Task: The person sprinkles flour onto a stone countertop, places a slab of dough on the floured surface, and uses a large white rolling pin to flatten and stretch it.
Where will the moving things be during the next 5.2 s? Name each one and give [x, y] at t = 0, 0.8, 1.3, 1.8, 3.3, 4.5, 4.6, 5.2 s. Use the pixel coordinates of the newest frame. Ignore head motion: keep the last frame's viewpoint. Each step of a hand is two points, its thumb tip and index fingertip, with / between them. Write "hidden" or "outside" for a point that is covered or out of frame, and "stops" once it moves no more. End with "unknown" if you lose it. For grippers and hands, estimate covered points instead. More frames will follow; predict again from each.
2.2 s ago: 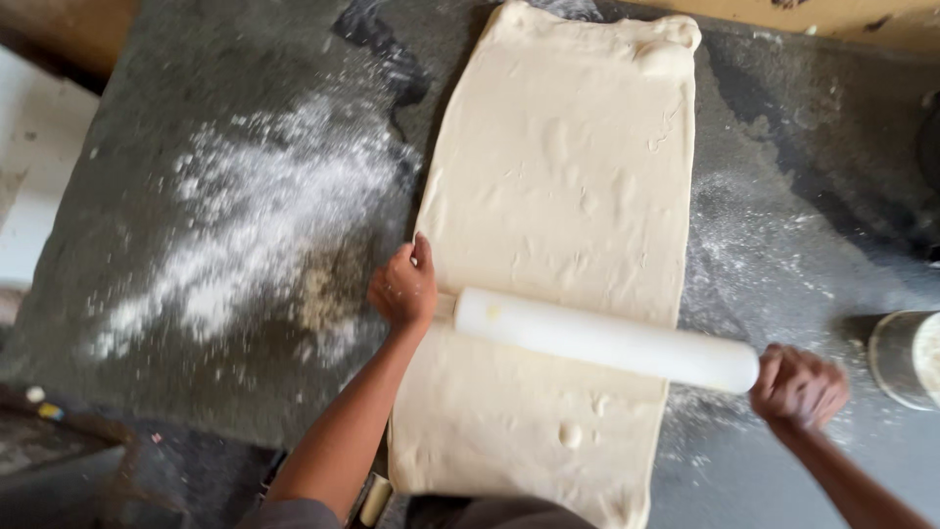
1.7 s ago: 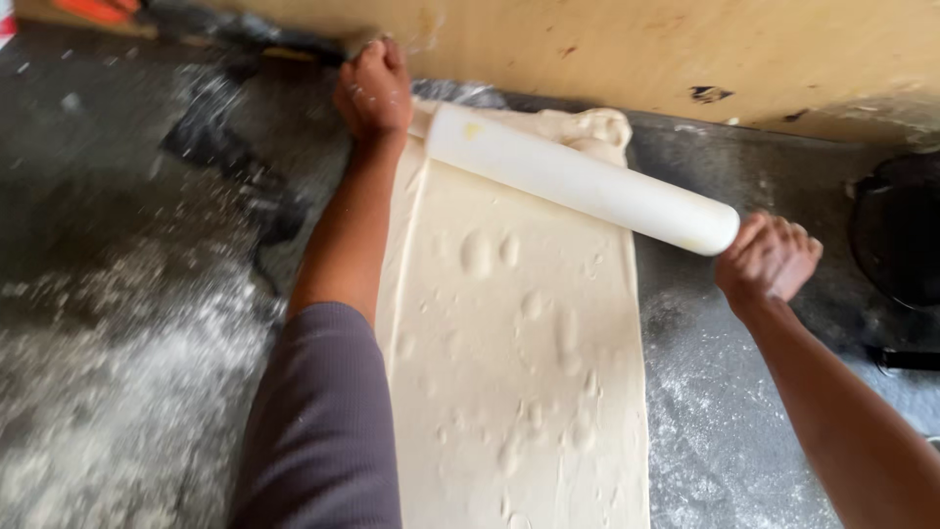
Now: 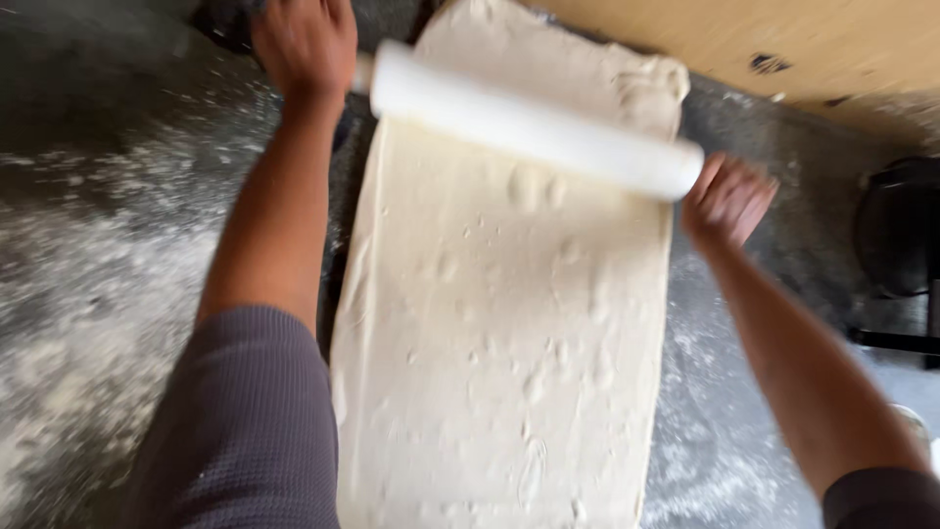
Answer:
large white rolling pin: [535, 123] outside [555, 216] [586, 168] [590, 507] [30, 403] [9, 403] outside
left hand: outside/[321, 43] [278, 513]/outside [379, 97]/[370, 135] unknown
right hand: [708, 168]/[726, 164] outside [722, 264]/[720, 277] [715, 216]/[712, 230] [719, 502]/[719, 518] [329, 503]/[346, 431] [330, 522]/[344, 448] outside/[540, 474]

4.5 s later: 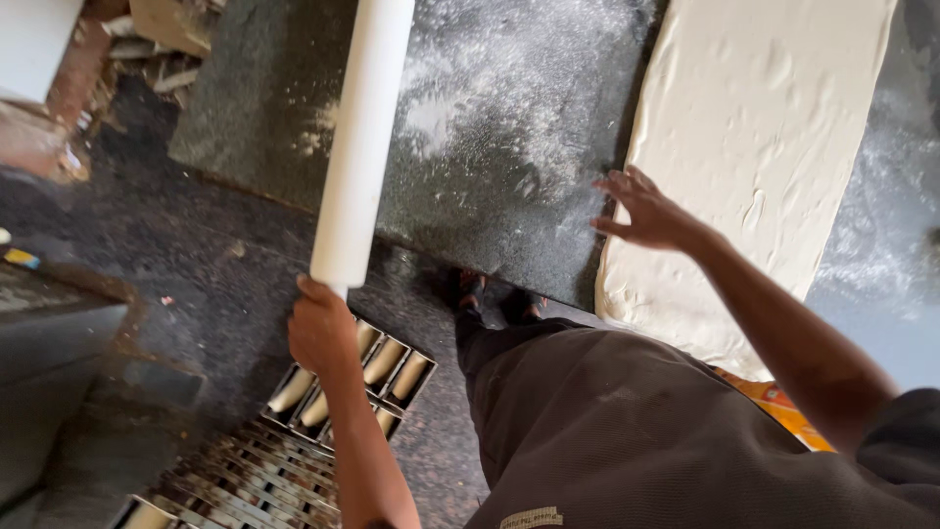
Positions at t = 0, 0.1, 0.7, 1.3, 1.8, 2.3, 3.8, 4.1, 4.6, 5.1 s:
large white rolling pin: [364, 132] [353, 129] [332, 82] [358, 101] stops
rectangular sheet of dough: [771, 110] [771, 110] [771, 110] [771, 132] [808, 119] [891, 110] [837, 119] [817, 109] [912, 38] [730, 127]
left hand: [304, 278]/[327, 311] [291, 267]/[318, 301] [273, 248]/[253, 245] [642, 265]/[610, 276] [706, 241]/[672, 212] [824, 157]/[770, 111] outside outside outside outside/[634, 1]
right hand: [594, 220]/[597, 180] [590, 236]/[592, 194] [747, 255]/[751, 230] [782, 334]/[765, 346] [824, 295]/[823, 285] outside outside outside outside outside

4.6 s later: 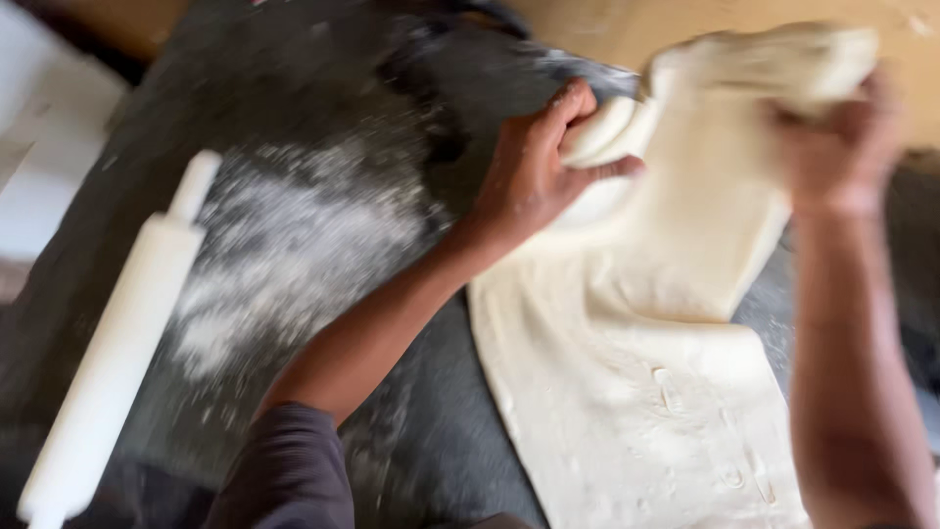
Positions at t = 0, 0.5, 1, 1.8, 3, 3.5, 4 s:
large white rolling pin: [115, 364] [115, 364] [115, 364] [115, 364] [115, 364] [115, 364] [174, 517]
rectangular sheet of dough: [654, 301] [440, 394] [553, 377] [592, 367] [602, 372] stops
left hand: [619, 172]/[571, 138] [175, 350]/[120, 372] [316, 471]/[308, 465] [603, 524]/[614, 434] outside/[616, 451] [377, 483]/[332, 446] outside
right hand: [754, 89]/[801, 47] [348, 160]/[357, 114] [617, 442]/[641, 424] [778, 449]/[804, 465] [821, 527]/[860, 525] [789, 501]/[857, 501] [496, 416]/[518, 377]

